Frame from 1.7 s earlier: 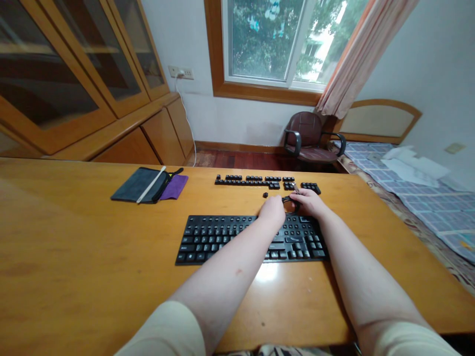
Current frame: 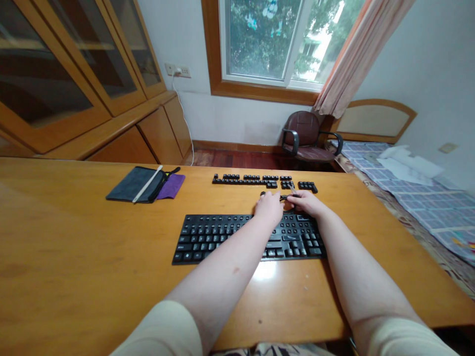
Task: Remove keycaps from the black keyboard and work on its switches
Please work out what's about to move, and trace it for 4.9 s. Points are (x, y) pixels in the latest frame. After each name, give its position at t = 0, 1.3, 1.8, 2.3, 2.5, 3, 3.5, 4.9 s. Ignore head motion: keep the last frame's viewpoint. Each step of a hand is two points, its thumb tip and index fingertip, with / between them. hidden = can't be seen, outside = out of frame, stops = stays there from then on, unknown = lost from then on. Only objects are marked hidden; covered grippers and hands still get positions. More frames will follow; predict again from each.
left hand: (284, 203)/(280, 196) (293, 207)/(282, 195) (290, 215)/(285, 197) (288, 218)/(288, 195) (285, 207)/(285, 195) (280, 208)/(281, 198) (279, 204)/(281, 199) (283, 205)/(284, 203)
right hand: (287, 198)/(293, 205) (287, 198)/(291, 204) (287, 198)/(290, 204) (287, 198)/(289, 201) (288, 198)/(289, 201) (286, 197)/(285, 196) (287, 200)/(285, 199) (289, 193)/(288, 193)

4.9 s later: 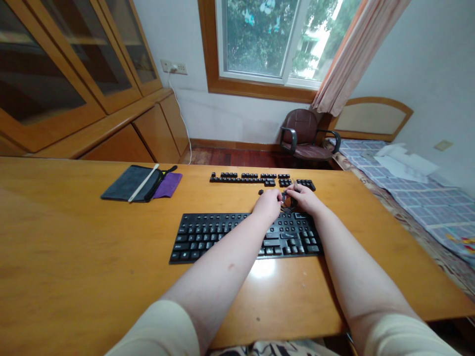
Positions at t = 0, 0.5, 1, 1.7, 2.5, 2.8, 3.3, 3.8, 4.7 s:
coiled black USB cable: (287, 201) (287, 201) (287, 201) (286, 201) (286, 201) (284, 201) (283, 201) (283, 201) (274, 203)
wire keycap puller: (294, 188) (296, 188) (296, 188) (293, 190) (294, 189) (291, 188) (291, 189) (291, 188) (308, 175)
left hand: (281, 203)/(282, 201) (284, 198)/(280, 195) (278, 201)/(281, 200) (283, 204)/(278, 199) (280, 204)/(277, 199) (278, 204)/(275, 197) (278, 201)/(278, 197) (277, 199)/(278, 198) (295, 263)/(298, 243)
right hand: (286, 191)/(286, 191) (286, 192)/(285, 192) (287, 192)/(286, 191) (284, 196)/(283, 193) (286, 192)/(286, 195) (283, 192)/(288, 198) (285, 192)/(287, 197) (283, 194)/(281, 193) (299, 174)/(294, 178)

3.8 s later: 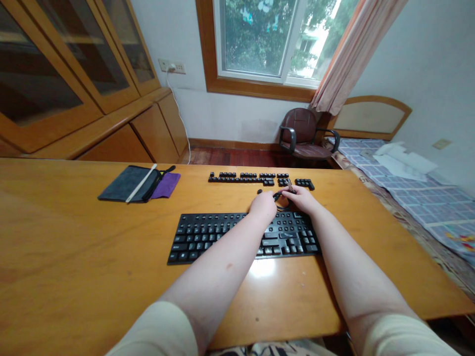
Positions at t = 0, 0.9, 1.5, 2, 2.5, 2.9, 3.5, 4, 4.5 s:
coiled black USB cable: (282, 201) (272, 203) stops
wire keycap puller: (290, 188) (307, 175) (263, 187) (264, 186) (265, 185) (265, 184) (266, 182) (274, 175) (290, 172)
left hand: (275, 199)/(277, 198) (294, 263)/(297, 243) (295, 262)/(295, 243) (295, 262)/(295, 243) (295, 262)/(295, 244) (296, 263)/(296, 243) (296, 263)/(295, 244) (295, 263)/(295, 243) (290, 256)/(293, 237)
right hand: (282, 193)/(280, 192) (297, 174)/(292, 178) (260, 194)/(259, 191) (260, 191)/(259, 188) (262, 188)/(261, 185) (262, 187)/(262, 184) (263, 186)/(263, 183) (267, 176)/(268, 178) (285, 170)/(284, 175)

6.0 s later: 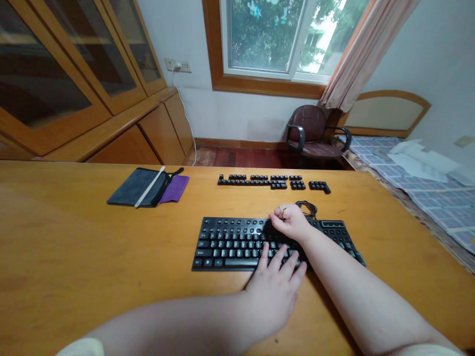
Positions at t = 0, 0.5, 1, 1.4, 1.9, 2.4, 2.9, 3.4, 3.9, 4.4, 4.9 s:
wire keycap puller: (281, 215) (273, 224) (285, 223) (286, 214) (283, 203) (280, 205) (280, 210) (278, 213) (286, 209) (277, 216) (281, 211)
black keycap: hidden hidden (269, 239) (269, 231) (264, 211) (259, 209) (257, 207) (257, 204) (256, 205) (264, 211) (265, 206)
left hand: (302, 293)/(306, 264) (301, 294)/(305, 266) (304, 297)/(307, 261) (303, 287)/(304, 266) (265, 218)/(262, 205) (261, 215)/(264, 209) (259, 212)/(262, 207) (256, 204)/(259, 201) (256, 203)/(257, 198) (263, 211)/(264, 205) (265, 214)/(265, 207)
right hand: (270, 215)/(286, 227) (265, 230)/(283, 238) (281, 209)/(287, 226) (288, 200)/(288, 216) (289, 197)/(280, 207) (285, 199)/(275, 206) (270, 212)/(263, 208) (266, 215)/(260, 212) (276, 206)/(269, 201) (263, 216)/(261, 210) (265, 211)/(264, 205)

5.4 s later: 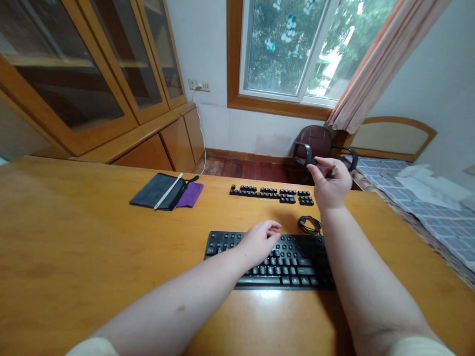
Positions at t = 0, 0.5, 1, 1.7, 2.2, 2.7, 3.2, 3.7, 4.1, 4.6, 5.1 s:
wire keycap puller: (330, 174) (283, 201) (281, 200) (283, 199) (284, 198) (291, 190) (296, 232) (281, 235) (282, 248) (286, 251) (311, 222)
black keycap: (313, 161) (278, 204) (277, 204) (279, 200) stops
left hand: (280, 235)/(282, 229) (282, 239)/(286, 237) (282, 240)/(286, 238) (282, 240)/(285, 238) (281, 239)/(285, 238) (277, 235)/(284, 233) (268, 235)/(272, 234) (269, 237)/(271, 240) (270, 237)/(273, 237) (274, 241)/(272, 235) (276, 240)/(275, 228)
right hand: (311, 169)/(316, 162) (279, 206)/(280, 202) (277, 206)/(278, 201) (279, 203)/(280, 200) (281, 202)/(280, 199) (283, 186)/(283, 189) (295, 224)/(288, 233) (273, 232)/(276, 243) (269, 256)/(277, 261) (272, 251)/(279, 256) (298, 215)/(291, 228)

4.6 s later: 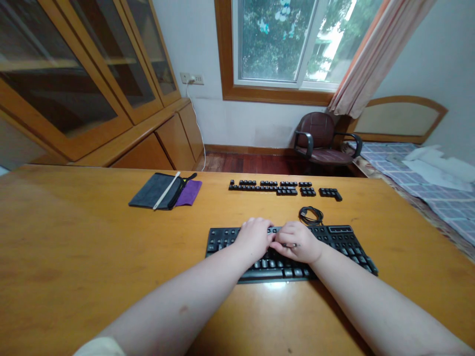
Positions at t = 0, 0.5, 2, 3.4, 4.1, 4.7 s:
wire keycap puller: (286, 244) (311, 214) (296, 221) (294, 220) (288, 222) (275, 191)
black keycap: hidden (288, 224) (272, 212) (269, 210) (274, 212) (268, 191)
left hand: (274, 234)/(273, 228) (277, 233)/(275, 221) (273, 217)/(274, 209) (269, 214)/(269, 203) (268, 211)/(265, 204) (272, 219)/(271, 210)
right hand: (272, 245)/(279, 249) (297, 207)/(291, 220) (281, 220)/(276, 217) (281, 216)/(276, 209) (278, 220)/(271, 213) (271, 191)/(267, 188)

